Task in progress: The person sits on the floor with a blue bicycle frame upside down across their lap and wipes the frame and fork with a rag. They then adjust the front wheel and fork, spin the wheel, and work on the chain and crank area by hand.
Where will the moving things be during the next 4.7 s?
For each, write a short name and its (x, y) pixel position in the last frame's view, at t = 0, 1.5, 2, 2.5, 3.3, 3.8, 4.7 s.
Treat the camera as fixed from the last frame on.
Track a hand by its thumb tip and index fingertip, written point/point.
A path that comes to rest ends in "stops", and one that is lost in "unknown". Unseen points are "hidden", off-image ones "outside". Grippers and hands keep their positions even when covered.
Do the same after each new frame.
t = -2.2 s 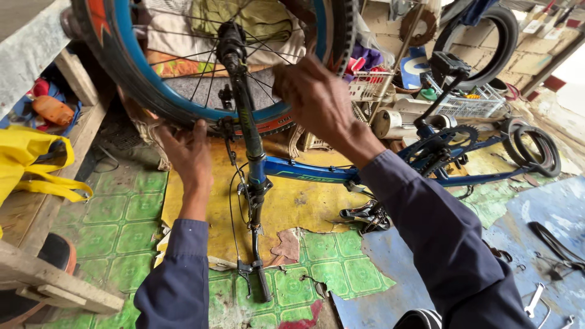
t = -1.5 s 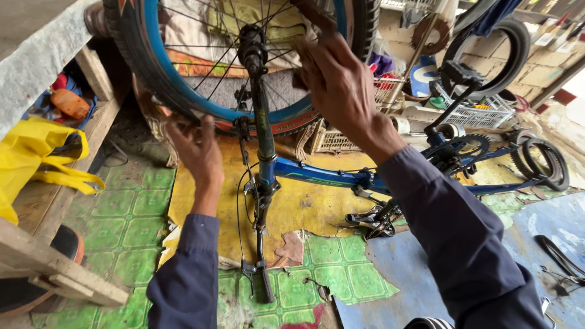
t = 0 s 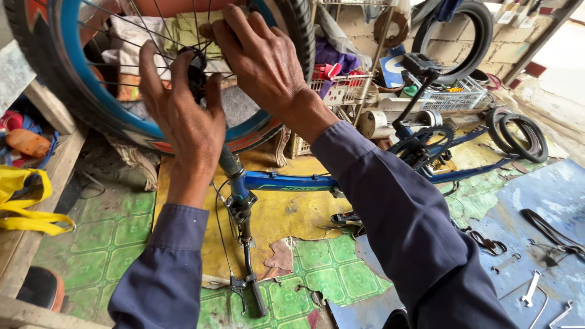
small brown rag: (210, 32) (184, 37) (220, 24) (219, 13) outside (204, 2) (177, 10)
front wheel with blue rim and knobby tire: (178, 59) (195, 76) (199, 70) (214, 58) (175, 30) (167, 22) (180, 45)
blue bicycle frame: (315, 183) (315, 183) (315, 183) (315, 183) (315, 183) (315, 183) (352, 124)
left hand: (215, 82)/(191, 59) (207, 90)/(180, 57) (197, 92)/(198, 88) (199, 92)/(201, 92) (154, 3)/(160, 42) outside (147, 74)/(152, 89)
right hand: (226, 47)/(218, 20) (196, 73)/(183, 31) (249, 43)/(229, 20) (300, 13)/outside outside outside (195, 4)/(179, 17)

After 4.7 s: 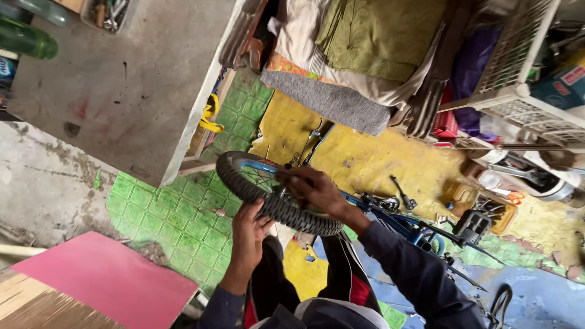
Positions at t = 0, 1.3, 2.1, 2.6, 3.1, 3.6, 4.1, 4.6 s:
small brown rag: (285, 175) (285, 205) (320, 215) (317, 218) (318, 205) (304, 187) (311, 196) (313, 200)
blue bicycle frame: (379, 218) (362, 205) (366, 204) (369, 206) (373, 208) (367, 206) (375, 212) (381, 213)
left hand: (256, 204)/(258, 200) (227, 206)/(236, 208) (243, 194)/(236, 195) (225, 180)/(230, 177) (221, 169)/(226, 168) (216, 160)/(224, 162) (213, 158)/(221, 158) (215, 154)/(222, 159)
right hand: (294, 181)/(286, 174) (294, 209)/(283, 208) (337, 219)/(317, 217) (337, 217)/(317, 216) (336, 205)/(319, 204) (311, 187)/(303, 181) (314, 195)/(309, 196) (316, 202)/(310, 199)

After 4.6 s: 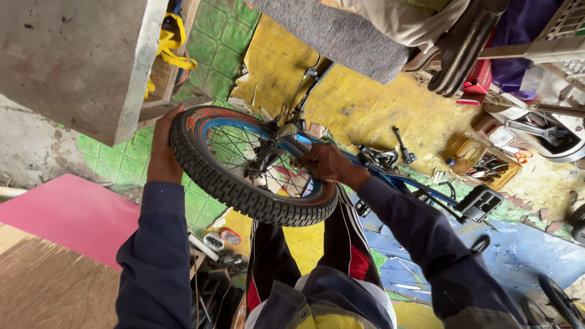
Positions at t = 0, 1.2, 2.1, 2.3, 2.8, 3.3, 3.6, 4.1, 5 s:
small brown rag: (302, 162) (297, 156) (308, 163) (292, 144) (309, 163) (290, 141) (303, 164) (291, 144) (301, 159)
blue bicycle frame: (377, 172) (383, 178) (389, 183) (377, 174) (380, 172) (373, 167) (381, 173) (374, 167) (378, 171)
left hand: (178, 106)/(188, 112) (212, 152)/(176, 127) (206, 146)/(178, 120) (205, 144)/(178, 117) (190, 128)/(186, 111) (191, 113)/(194, 103) (194, 107)/(201, 104) (179, 96)/(196, 98) (186, 125)/(187, 111)
right hand: (305, 165)/(298, 161) (300, 155)/(293, 156) (318, 169)/(308, 166) (298, 152)/(291, 149) (311, 166)/(302, 165) (299, 144)/(285, 139) (316, 167)/(301, 165) (302, 148)/(290, 147) (311, 158)/(298, 159)

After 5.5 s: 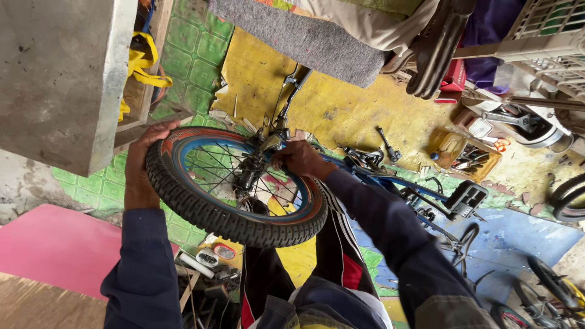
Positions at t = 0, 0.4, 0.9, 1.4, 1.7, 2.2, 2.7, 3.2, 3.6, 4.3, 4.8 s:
small brown rag: (278, 160) (253, 146) (286, 142) (278, 137) (276, 140) (269, 135) (263, 136) (284, 162) (276, 155) (287, 161) (292, 168)
front wheel with blue rim and knobby tire: (239, 185) (238, 190) (235, 191) (235, 194) (235, 197) (234, 193) (236, 188) (240, 183) (240, 181) (239, 177) (237, 178)
blue bicycle frame: (364, 175) (359, 174) (373, 174) (361, 170) (361, 169) (367, 171) (369, 170) (371, 174) (365, 173) (377, 179) (368, 178)
left hand: (163, 132)/(168, 122) (216, 183)/(204, 174) (195, 170)/(197, 171) (187, 167)/(195, 167) (184, 169)/(192, 166) (186, 167)/(196, 165) (189, 165)/(199, 165) (176, 156)/(190, 163) (184, 164)/(197, 171) (217, 182)/(210, 182) (250, 206)/(233, 191)
right hand: (286, 155)/(277, 153) (269, 159)/(256, 142) (287, 142)/(282, 136) (278, 145)/(279, 145) (276, 146)/(269, 136) (281, 140)/(283, 140) (284, 145)/(274, 135) (293, 166)/(294, 169) (289, 166)/(279, 164) (304, 173)/(293, 170) (308, 176)/(290, 174)

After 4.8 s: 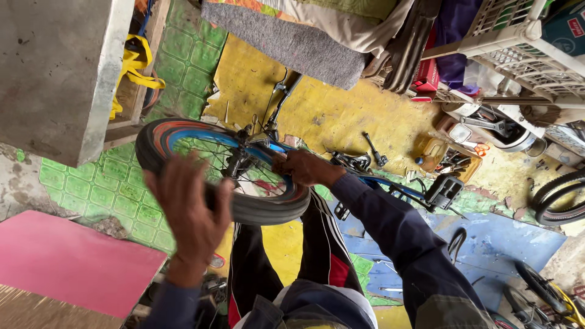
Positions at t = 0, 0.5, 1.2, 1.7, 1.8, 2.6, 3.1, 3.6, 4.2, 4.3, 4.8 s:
small brown rag: (278, 164) (288, 176) (285, 192) (270, 188) (280, 181) (317, 293) outside outside outside outside (416, 299)
front wheel with blue rim and knobby tire: (224, 170) (226, 168) (225, 166) (212, 158) (210, 156) (224, 116) stops
left hand: (232, 181)/(216, 169) (319, 248)/(308, 222) (328, 255)/(316, 222) (273, 212)/(250, 178) (277, 217)/(255, 182) outside outside outside outside outside (414, 304)/(411, 306)
right hand: (293, 171)/(276, 170) (297, 179)/(287, 180) (300, 198)/(282, 194) (287, 195)/(277, 192) (292, 190)/(284, 185) (307, 305)/(310, 297) outside outside outside outside (416, 305)/(415, 297)

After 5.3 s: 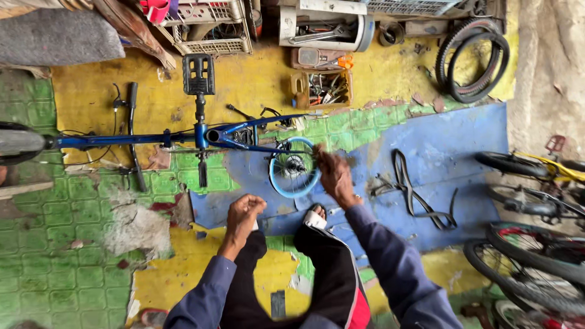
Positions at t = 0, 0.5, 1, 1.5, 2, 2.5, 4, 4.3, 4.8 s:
small brown rag: (319, 154) (294, 152) (286, 149) (261, 144) (249, 145) (258, 116) (261, 114) (292, 105) (294, 107)
blue bicycle frame: (175, 138) (175, 138) (196, 127) (182, 127) stops
left hand: (264, 204)/(263, 204) (266, 164)/(258, 151) (262, 152)/(260, 148) (248, 153)/(243, 148) (244, 147)/(238, 144) stops
right hand: (320, 162)/(321, 155) (301, 152)/(305, 154) (286, 148)/(289, 147) (263, 149)/(261, 144) (257, 150)/(252, 143) (264, 126)/(256, 121) (262, 122)/(266, 115) (292, 110)/(302, 109) (297, 109)/(307, 109)

